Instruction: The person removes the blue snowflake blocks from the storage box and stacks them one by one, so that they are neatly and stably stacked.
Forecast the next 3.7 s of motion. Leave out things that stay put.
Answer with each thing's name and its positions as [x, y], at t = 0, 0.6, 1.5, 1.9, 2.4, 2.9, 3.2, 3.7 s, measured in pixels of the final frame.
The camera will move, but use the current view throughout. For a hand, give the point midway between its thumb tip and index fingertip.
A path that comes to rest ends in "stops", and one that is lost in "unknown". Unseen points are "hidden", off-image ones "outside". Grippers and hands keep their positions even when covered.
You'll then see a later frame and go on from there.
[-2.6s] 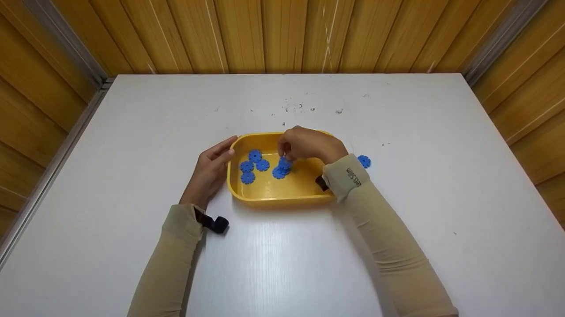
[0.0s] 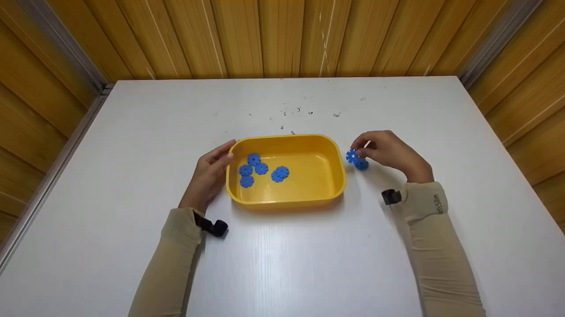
blue snowflake block: [352, 156] [361, 160] stops
right hand: [360, 154] [369, 159] [371, 162] [370, 162] [370, 162] [368, 154] [361, 147] [343, 141]

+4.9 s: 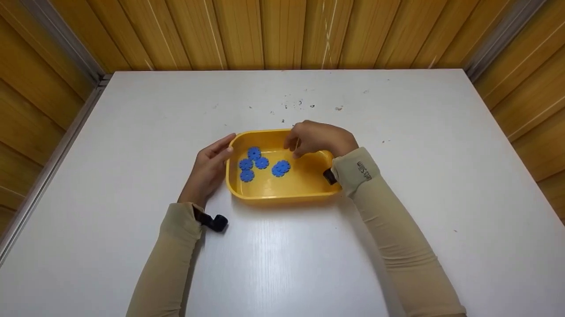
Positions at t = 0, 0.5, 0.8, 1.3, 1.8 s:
right hand: [294, 157] [287, 167] [287, 169] [292, 171] [293, 171]

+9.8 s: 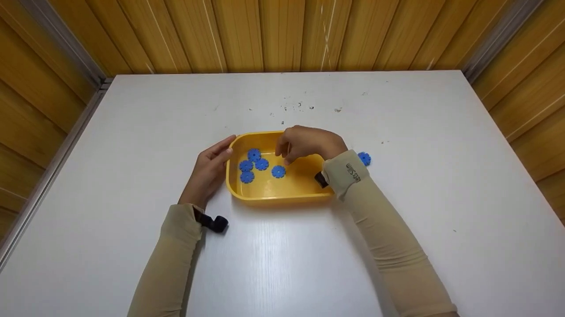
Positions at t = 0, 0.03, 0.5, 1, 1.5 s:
right hand: [286, 164] [286, 165] [283, 174] stops

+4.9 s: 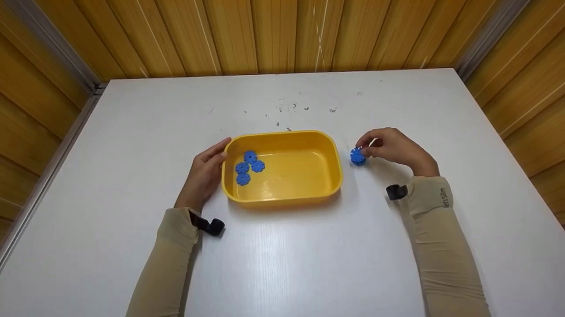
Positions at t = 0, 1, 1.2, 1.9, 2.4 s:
right hand: [364, 153] [367, 155] [367, 154] [365, 146] [343, 137]

